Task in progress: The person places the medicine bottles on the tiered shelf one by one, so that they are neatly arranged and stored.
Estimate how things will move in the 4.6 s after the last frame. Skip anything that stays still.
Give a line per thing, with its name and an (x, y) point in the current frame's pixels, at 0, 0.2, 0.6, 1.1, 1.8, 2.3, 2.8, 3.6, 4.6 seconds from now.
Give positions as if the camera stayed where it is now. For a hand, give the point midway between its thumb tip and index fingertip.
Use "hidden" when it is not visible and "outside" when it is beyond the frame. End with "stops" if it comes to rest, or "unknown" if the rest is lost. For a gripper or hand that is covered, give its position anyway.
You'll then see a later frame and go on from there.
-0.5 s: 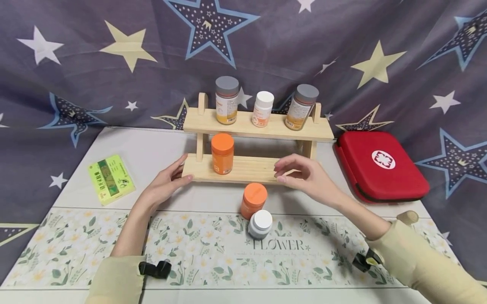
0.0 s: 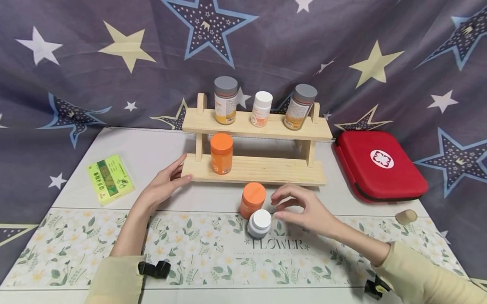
white bottle with blue label: (259, 225) (259, 225) (259, 225) (259, 224) (270, 222) (287, 198) (283, 164) (265, 149) (258, 160)
right hand: (268, 206) (264, 214) (259, 220) (254, 222) (265, 218) (284, 193) (282, 157) (263, 141) (253, 154)

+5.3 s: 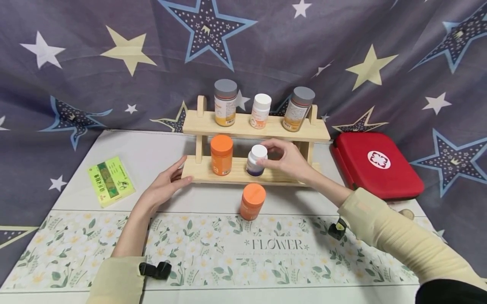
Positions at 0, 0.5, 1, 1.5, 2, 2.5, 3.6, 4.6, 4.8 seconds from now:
orange medicine bottle: (252, 201) (252, 201) (252, 201) (252, 201) (252, 201) (253, 200) (278, 176) (291, 157) (291, 158)
right hand: (253, 156) (272, 146) (272, 159) (255, 181) (247, 193) (248, 195) (277, 168) (290, 147) (290, 147)

